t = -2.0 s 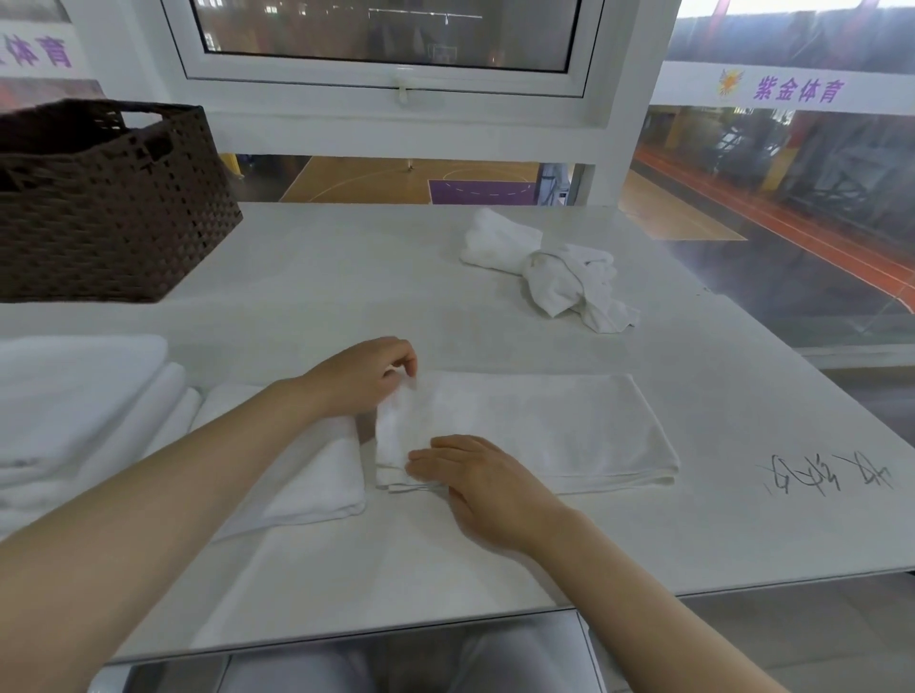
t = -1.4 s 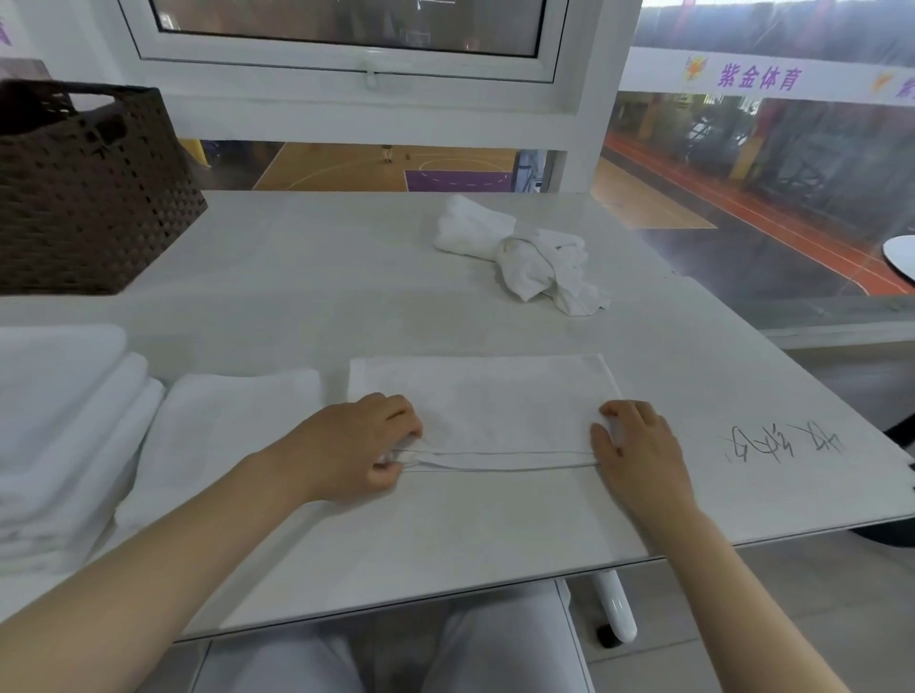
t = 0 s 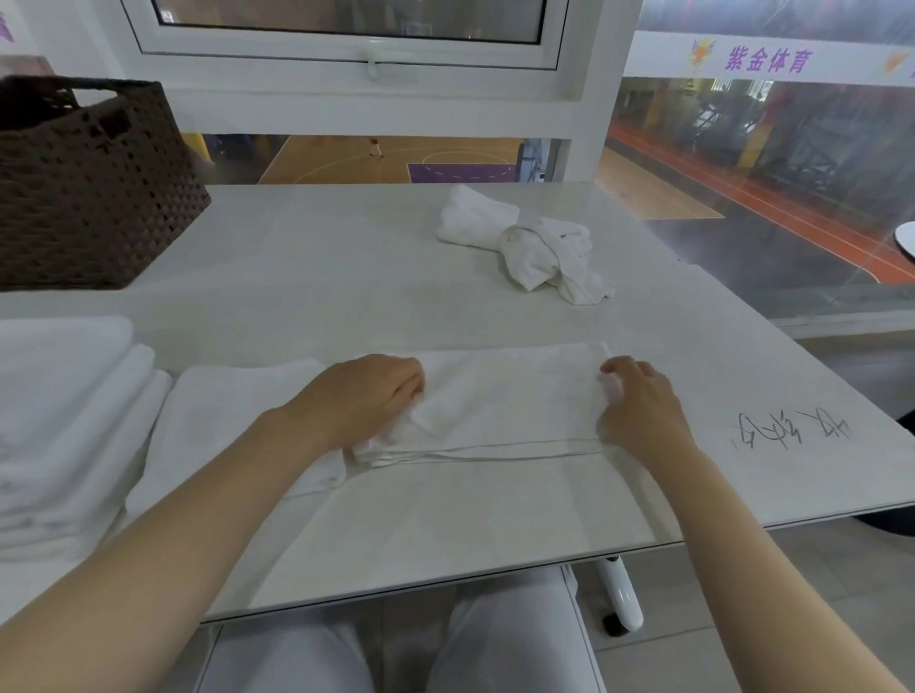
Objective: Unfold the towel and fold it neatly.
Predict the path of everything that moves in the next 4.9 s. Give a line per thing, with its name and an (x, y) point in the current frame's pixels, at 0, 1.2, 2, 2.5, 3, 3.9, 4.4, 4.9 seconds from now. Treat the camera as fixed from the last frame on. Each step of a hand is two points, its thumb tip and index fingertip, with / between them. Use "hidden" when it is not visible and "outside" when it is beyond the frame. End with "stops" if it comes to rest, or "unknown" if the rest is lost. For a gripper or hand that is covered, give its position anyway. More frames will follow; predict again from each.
white towel: (486, 403) (495, 404) (469, 404) (442, 388) (436, 421) (429, 438) (452, 476) (442, 512)
left hand: (418, 379)/(409, 400) (443, 403)/(416, 362) (381, 374)/(373, 344) (349, 355)/(365, 344) (379, 362)/(354, 329) (409, 386)/(401, 345) (400, 439)/(401, 404) (383, 472)/(410, 448)
right hand: (616, 415)/(602, 376) (602, 374)/(624, 389) (483, 293)/(494, 300) (364, 382)/(378, 388) (394, 371)/(379, 379) (432, 388)/(441, 358) (466, 432)/(450, 391) (478, 470)/(463, 442)

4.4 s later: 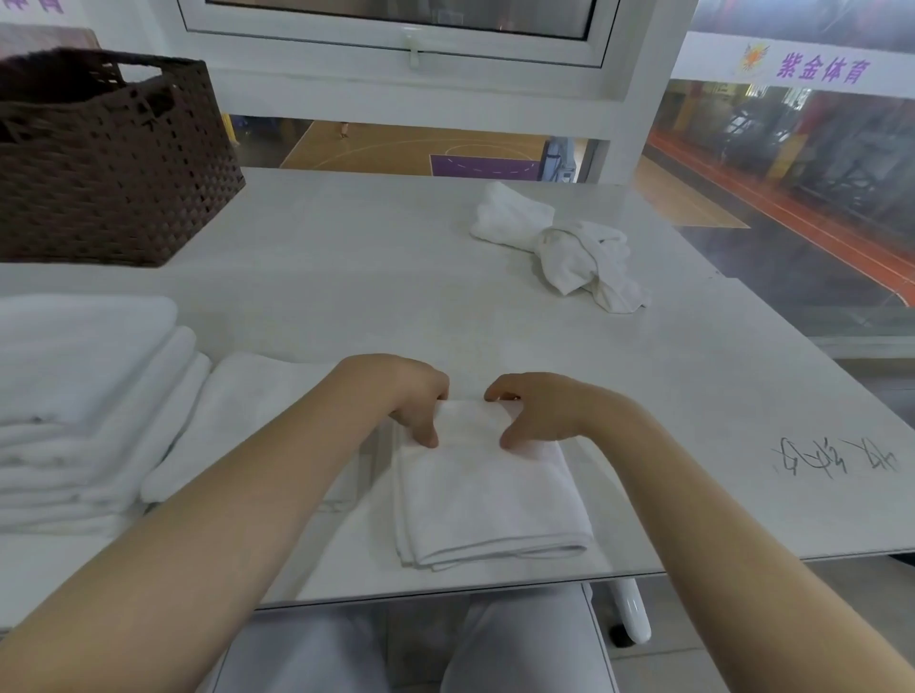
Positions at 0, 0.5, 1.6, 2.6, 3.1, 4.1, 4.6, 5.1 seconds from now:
white towel: (486, 481) (477, 519) (284, 400) (264, 418) (278, 429) (258, 416) stops
left hand: (436, 440)/(436, 404) (421, 473)/(447, 450) (198, 436)/(227, 409) (195, 509)/(236, 452) (277, 402)/(275, 359) (491, 406)/(490, 367) (492, 388)/(490, 357) (488, 388)/(491, 355)
right hand: (502, 438)/(486, 394) (515, 478)/(499, 447) (352, 460)/(330, 424) (284, 495)/(293, 437) (289, 412)/(296, 366) (567, 385)/(568, 367) (603, 323)/(626, 293) (606, 308)/(611, 301)

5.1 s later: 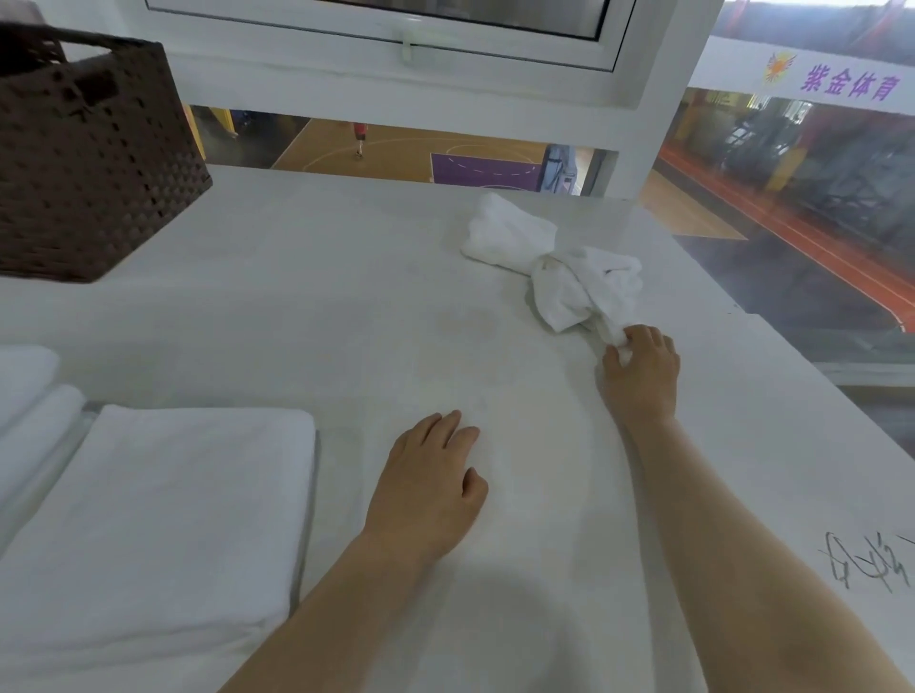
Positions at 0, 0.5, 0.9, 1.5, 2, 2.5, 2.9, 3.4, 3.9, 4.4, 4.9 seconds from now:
white towel: (589, 291) (554, 354) (538, 377) (524, 391) (534, 401) (519, 404) (518, 402) (536, 407) (508, 410) (502, 428) (530, 432)
left hand: (470, 460)/(476, 414) (473, 456)/(464, 379) (469, 435)/(471, 438) (456, 416)/(458, 421) (459, 459)/(490, 401) (454, 444)/(473, 419) (458, 460)/(454, 445) (495, 448)/(476, 454) (423, 423)/(435, 404) (499, 461)/(491, 418) (466, 444)/(463, 443)
right hand: (615, 353)/(620, 345) (519, 420)/(507, 406) (525, 468)/(499, 440) (581, 442)/(553, 416) (508, 460)/(507, 468) (503, 465)/(538, 476) (506, 464)/(502, 423) (555, 434)/(555, 418) (547, 435)/(544, 398) (492, 497)/(491, 487) (585, 444)/(599, 466)

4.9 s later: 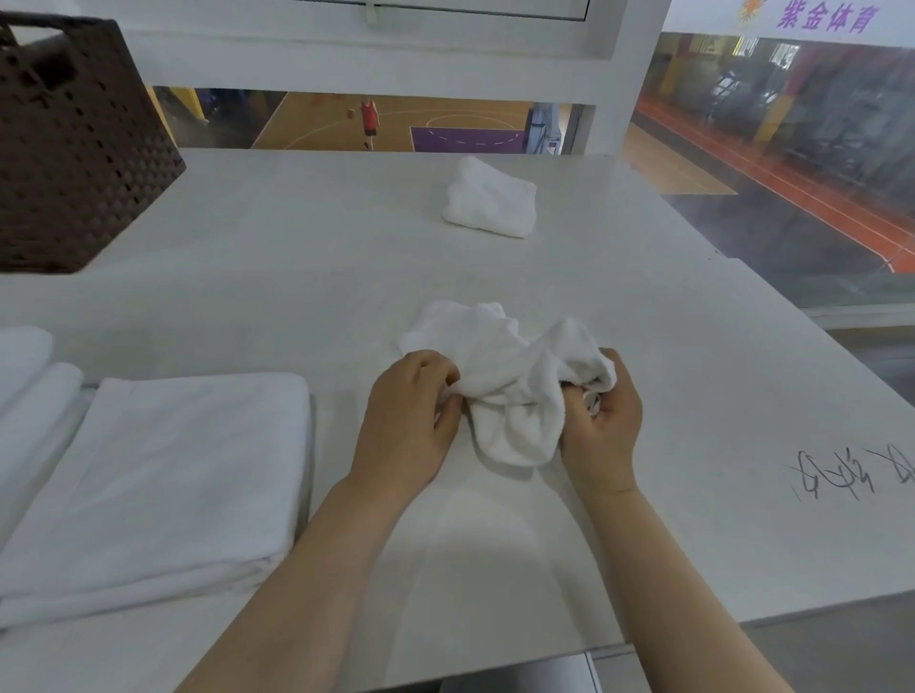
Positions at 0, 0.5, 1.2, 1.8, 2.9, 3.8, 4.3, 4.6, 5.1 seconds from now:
white towel: (512, 374) (528, 364) (507, 332) (516, 349) (515, 333) (517, 331) (507, 330) (501, 358) (602, 310)
left hand: (455, 394)/(452, 393) (427, 385)/(437, 391) (442, 368)/(442, 363) (455, 393)/(458, 386) (473, 390)/(478, 388) (481, 400)/(486, 389) (466, 410)/(481, 402) (455, 415)/(467, 417) (435, 318)/(449, 319)
right hand: (565, 381)/(580, 401) (588, 361)/(607, 379) (482, 392)/(493, 326) (577, 449)/(558, 390) (510, 381)/(515, 375) (501, 387)/(502, 380) (498, 330)/(523, 318) (451, 286)/(452, 276) (739, 96)/(728, 103)

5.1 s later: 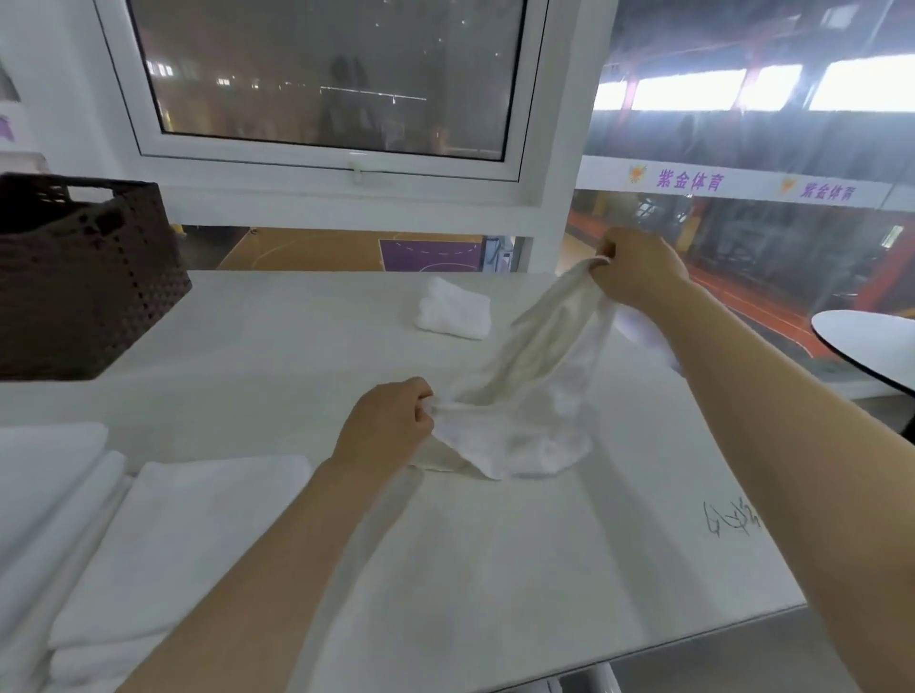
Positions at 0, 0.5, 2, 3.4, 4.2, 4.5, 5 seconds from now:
white towel: (536, 393) (477, 350) (448, 352) (464, 417) (470, 456) stops
left hand: (416, 404)/(426, 404) (329, 185)/(357, 170) (239, 206)/(258, 210) (353, 323)/(362, 327) (352, 483)/(356, 480) (356, 482)/(354, 477) (372, 508)/(382, 478)
right hand: (604, 257)/(600, 260) (683, 230)/(681, 201) (619, 173)/(631, 175) (572, 337)/(568, 345) (582, 498)/(573, 485) (587, 506)/(581, 495) (575, 492)/(559, 479)

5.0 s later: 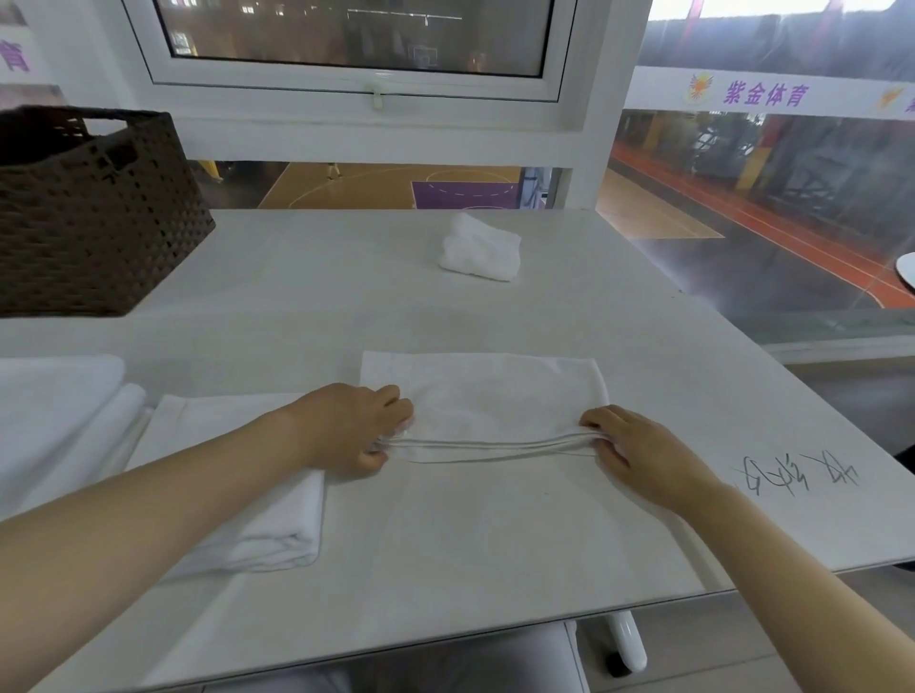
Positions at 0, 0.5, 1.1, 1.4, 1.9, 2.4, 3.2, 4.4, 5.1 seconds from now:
white towel: (486, 406) (483, 402) (488, 401) (491, 396) (503, 387) (516, 350) (492, 462) stops
left hand: (387, 449)/(397, 420) (399, 440)/(430, 419) (397, 445)/(417, 427) (357, 388)/(371, 399) (345, 397)/(358, 403) (392, 305)/(387, 323) (396, 381)/(388, 398) (461, 455)/(448, 411) (557, 495)/(544, 445)
right hand: (599, 443)/(584, 428) (601, 420)/(588, 421) (604, 412)/(589, 417) (608, 419)/(589, 421) (615, 428)/(591, 428) (665, 313)/(644, 320) (595, 406)/(590, 401) (533, 446)/(536, 406) (628, 423)/(622, 419)

